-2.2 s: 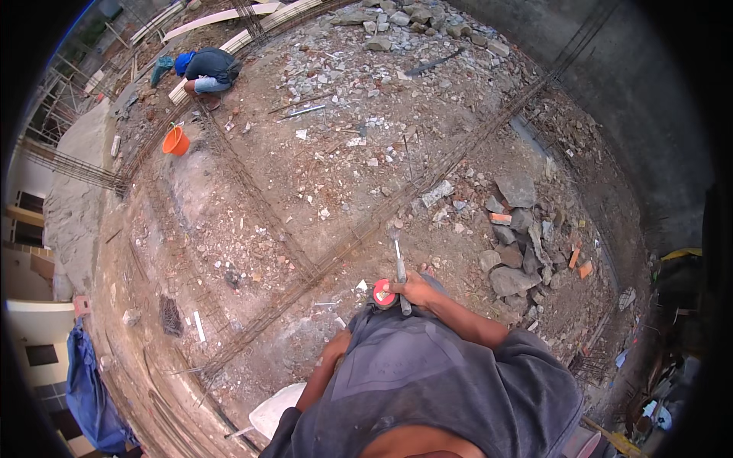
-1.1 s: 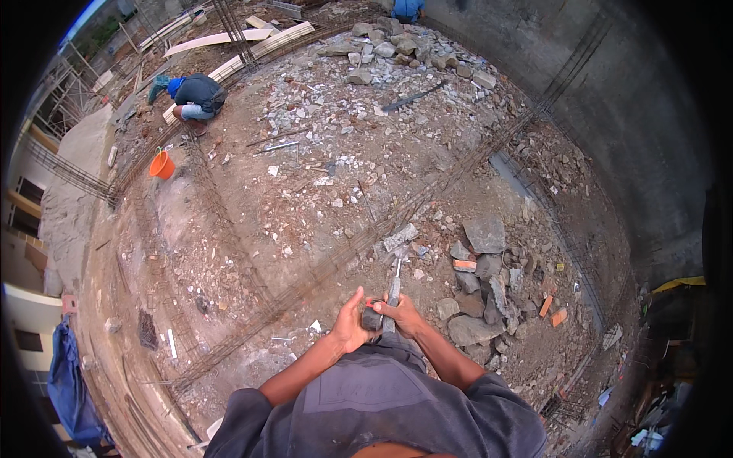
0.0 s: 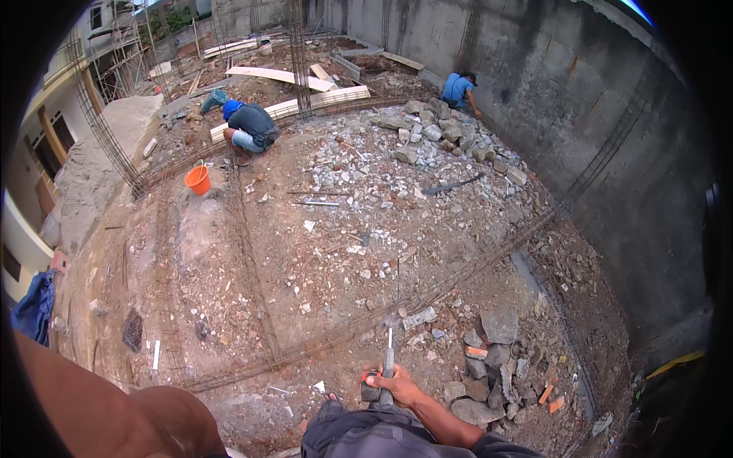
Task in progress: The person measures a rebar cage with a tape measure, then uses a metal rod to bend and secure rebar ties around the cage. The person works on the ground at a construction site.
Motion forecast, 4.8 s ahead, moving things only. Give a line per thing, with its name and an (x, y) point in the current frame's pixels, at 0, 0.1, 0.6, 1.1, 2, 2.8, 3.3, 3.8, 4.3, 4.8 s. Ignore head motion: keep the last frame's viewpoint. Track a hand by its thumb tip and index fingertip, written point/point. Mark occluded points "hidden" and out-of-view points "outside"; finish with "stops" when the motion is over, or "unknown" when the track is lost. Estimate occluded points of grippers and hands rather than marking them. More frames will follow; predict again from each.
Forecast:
red and black tape measure: (370, 388) (360, 395) (358, 385) (359, 389) (321, 400) (267, 427) (355, 408) (454, 364) (479, 302) (496, 215)
metal hammer with grey handle: (389, 355) (378, 363) (382, 355) (380, 360) (338, 367) (476, 306) (434, 376) (575, 333) (545, 316) (557, 262)
right hand: (363, 382)/(364, 374) (357, 384)/(360, 379) (360, 376)/(365, 371) (360, 379)/(360, 370) (322, 386)/(328, 383) (453, 318)/(452, 322) (418, 374)/(419, 381) (564, 320)/(566, 327) (545, 306)/(540, 312) (555, 250)/(553, 257)

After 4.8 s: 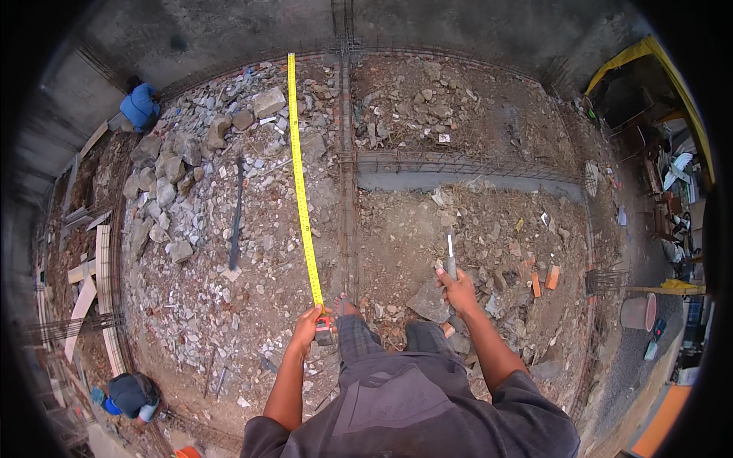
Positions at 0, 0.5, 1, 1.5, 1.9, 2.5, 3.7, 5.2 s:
red and black tape measure: (323, 331) (343, 228) (338, 148) (318, 127) (343, 143) (352, 155) (360, 181) (358, 191)
metal hammer with grey handle: (451, 260) (449, 204) (425, 128) (383, 185) (379, 194) hidden (381, 197) (381, 197)
left hand: (320, 305)/(331, 312) (339, 207)/(348, 215) (337, 133)/(345, 140) (320, 117)/(325, 123) (342, 134)/(347, 138) (352, 144)/(355, 149) (358, 122)/(359, 123) (355, 131)/(358, 133)
right hand: (439, 273)/(443, 282) (437, 220)/(440, 229) (419, 143)/(423, 155) (381, 199)/(385, 207) (378, 205)/(381, 211) (352, 149)/(354, 151) (359, 179)/(359, 184) (358, 194)/(358, 197)

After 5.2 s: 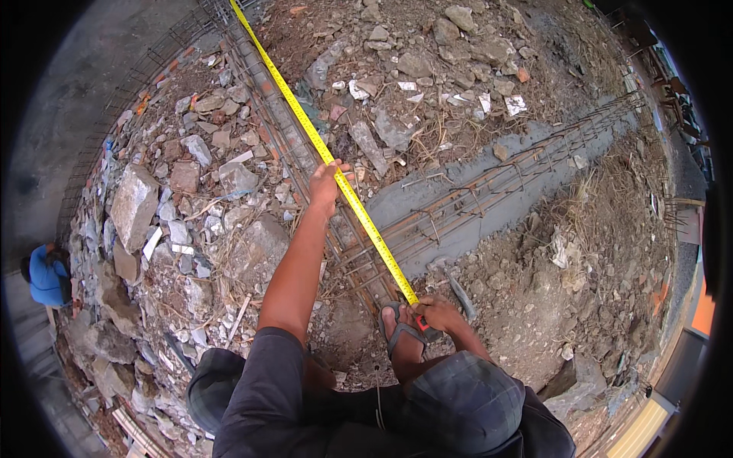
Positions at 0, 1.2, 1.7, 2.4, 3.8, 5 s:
left hand: (336, 162)/(343, 161) (357, 274)/(338, 253) (365, 288)/(357, 254) (366, 278)/(331, 246) (337, 259)/(348, 259) (332, 258)/(346, 262)

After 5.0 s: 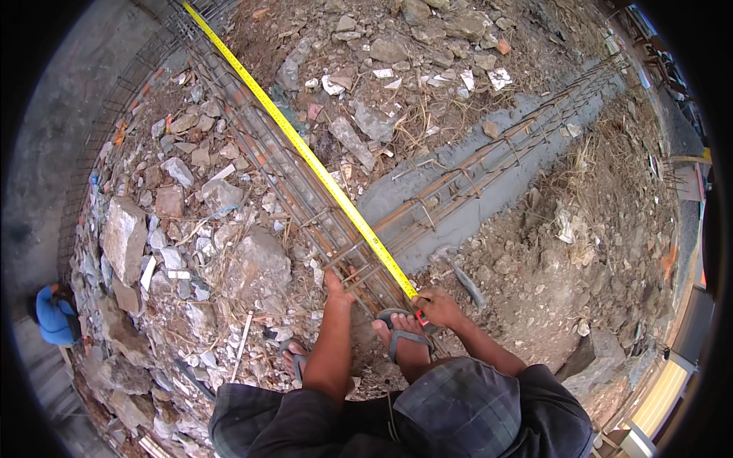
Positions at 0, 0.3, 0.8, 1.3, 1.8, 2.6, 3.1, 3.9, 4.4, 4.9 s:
red and black tape measure: (423, 316) (423, 313) (421, 312) (399, 304) (371, 290) (396, 284) (427, 364) (452, 403) (464, 435) (436, 443)
left hand: (328, 260)/(342, 261) (328, 258)/(343, 260) (333, 260)/(351, 262) (319, 255)/(336, 254) (291, 231)/(309, 239) (285, 126)/(304, 127) (453, 86)/(468, 96) (537, 350)/(533, 339) (490, 438)/(481, 431) (454, 431)/(453, 421)
right hand: (415, 305)/(414, 303) (417, 301)/(415, 300) (408, 295)/(411, 297) (384, 282)/(387, 276) (355, 267)/(362, 263) (384, 287)/(392, 282) (428, 349)/(431, 344) (472, 397)/(466, 387) (510, 450)/(503, 419) outside/(512, 455)

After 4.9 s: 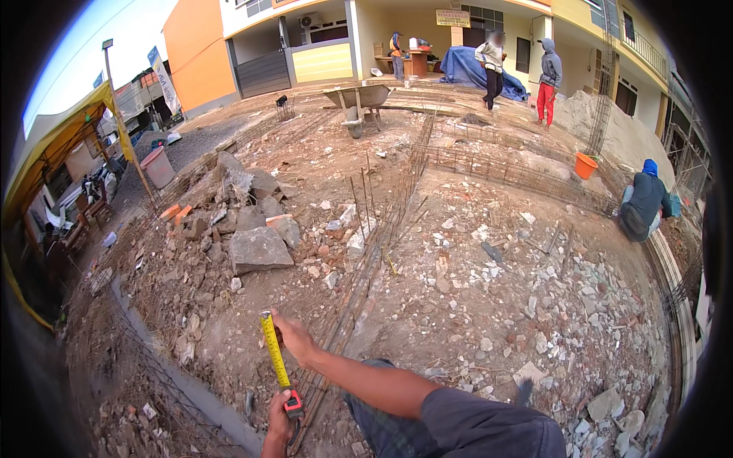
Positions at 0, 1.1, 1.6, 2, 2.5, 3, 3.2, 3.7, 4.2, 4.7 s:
red and black tape measure: (293, 403) (283, 408) (258, 396) (250, 383) (292, 325) (292, 326) (290, 327) (272, 379) (275, 387) (284, 374)
left hand: (284, 392)/(294, 386) (272, 390)/(285, 390) (237, 378)/(255, 376) (226, 386)/(258, 371) (297, 409)/(277, 393) (307, 414)/(289, 398) (308, 415)/(291, 398) (251, 379)/(261, 372) (263, 387)/(260, 385) (247, 383)/(248, 378)
right hand: (273, 311)/(263, 330) (263, 325)/(257, 339) (243, 378)/(253, 362) (246, 396)/(252, 369) (295, 298)/(284, 317) (288, 302)/(285, 316) (285, 304)/(283, 316) (287, 398)/(266, 362) (282, 409)/(270, 378) (284, 392)/(276, 367)

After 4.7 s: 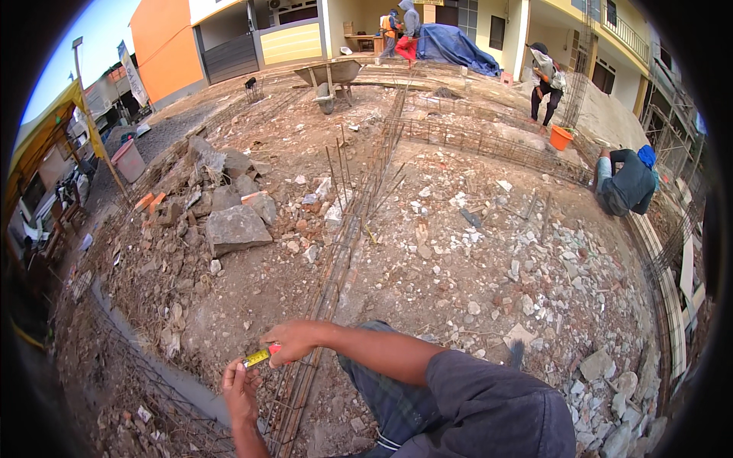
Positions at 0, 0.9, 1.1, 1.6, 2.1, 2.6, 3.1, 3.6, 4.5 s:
red and black tape measure: (276, 350) (264, 353) (264, 363) (271, 359) (267, 360) (264, 361) (266, 356) (314, 246) (301, 258)
left hand: (238, 365)/(239, 359) (252, 364)/(256, 359) (248, 363)/(250, 361) (256, 364)/(257, 361) (247, 363)/(250, 364) (247, 362)/(258, 357) (243, 364)/(271, 350) (294, 370)/(295, 371) (298, 371)/(293, 368)
right hand: (278, 369)/(267, 344) (262, 370)/(256, 341) (267, 377)/(261, 352) (272, 375)/(264, 351) (252, 362)/(261, 361) (268, 371)/(257, 348) (266, 369)/(249, 329) (308, 246)/(340, 213) (296, 255)/(299, 238)

